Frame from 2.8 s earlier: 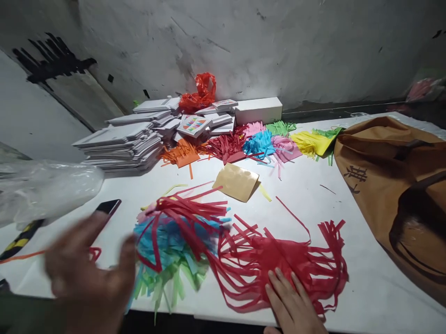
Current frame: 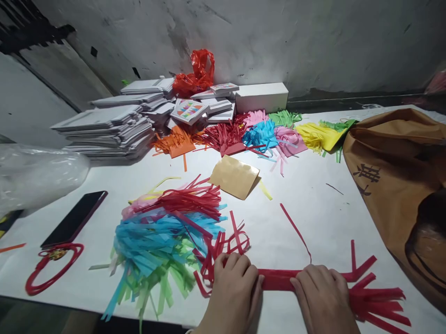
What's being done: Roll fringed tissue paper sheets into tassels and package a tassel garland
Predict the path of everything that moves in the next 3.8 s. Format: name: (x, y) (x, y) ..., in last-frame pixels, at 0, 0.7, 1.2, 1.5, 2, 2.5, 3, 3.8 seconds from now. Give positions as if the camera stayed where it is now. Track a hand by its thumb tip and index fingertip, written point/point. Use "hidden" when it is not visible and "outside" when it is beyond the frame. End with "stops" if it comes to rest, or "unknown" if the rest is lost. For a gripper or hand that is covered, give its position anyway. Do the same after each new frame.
red fringed tissue paper sheet: (278, 279) (282, 278) (274, 284) (275, 288) (279, 286) (271, 285) (278, 288) (280, 286)
left hand: (255, 272)/(258, 282) (258, 267)/(257, 275) (264, 278)/(267, 286) (262, 282)/(267, 291) (251, 278)/(254, 285) (259, 282)/(266, 288) (259, 279)/(263, 287) (265, 283)/(264, 292)
right hand: (302, 278)/(297, 289) (305, 270)/(301, 262) (283, 291)/(274, 284) (300, 299)/(286, 293) (306, 280)/(303, 289) (283, 287)/(274, 290) (307, 294)/(293, 292) (304, 274)/(303, 288)

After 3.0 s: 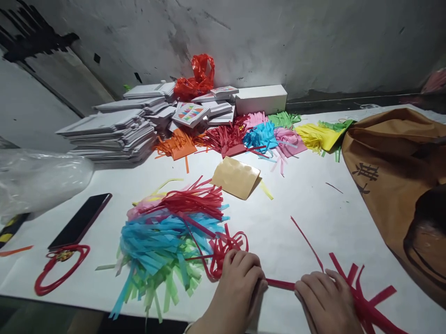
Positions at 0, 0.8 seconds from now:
right hand: (309, 290)/(295, 288) (306, 271)/(304, 284)

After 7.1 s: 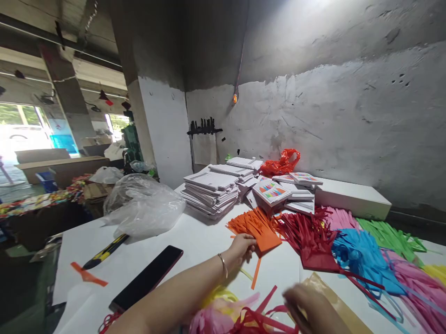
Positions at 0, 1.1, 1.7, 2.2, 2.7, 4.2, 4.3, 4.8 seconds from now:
left hand: (257, 237)/(257, 238) (259, 244)/(260, 248) (257, 242)/(258, 247) (260, 249)/(262, 250) (262, 257)/(267, 258) (306, 277)/(304, 252) outside/(386, 314) unknown
right hand: (282, 300)/(283, 294) (263, 240)/(265, 236) (258, 250)/(262, 253) (260, 245)/(265, 249) (268, 241)/(271, 247) unknown

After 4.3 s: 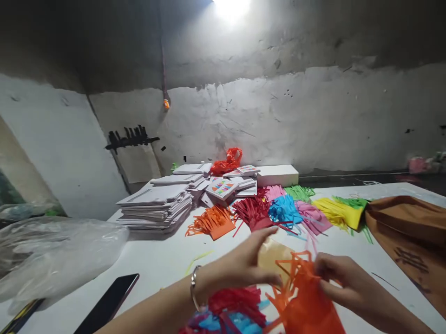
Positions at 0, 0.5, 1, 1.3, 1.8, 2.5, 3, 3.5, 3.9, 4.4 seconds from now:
orange fringed tissue paper sheet: (310, 304) outside outside outside outside outside outside outside outside outside
left hand: (273, 276)/(273, 231) outside outside outside outside outside outside outside outside outside
right hand: (317, 280)/(327, 289) outside unknown

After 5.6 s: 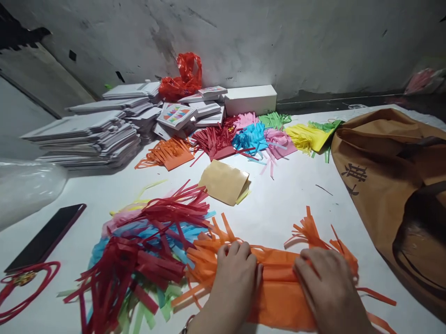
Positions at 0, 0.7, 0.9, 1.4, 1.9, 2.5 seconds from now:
orange fringed tissue paper sheet: (279, 282) (270, 284) (274, 283) (283, 285) (282, 285) (276, 283)
left hand: (256, 260)/(257, 268) (261, 277)/(262, 280) (260, 281)/(263, 284) (260, 274)/(262, 282) (267, 277)/(267, 279) (268, 277)/(272, 284)
right hand: (303, 270)/(292, 266) (291, 286)/(275, 280) (300, 304)/(287, 280) (312, 288)/(308, 286) (308, 293)/(292, 282) (289, 282)/(277, 290)

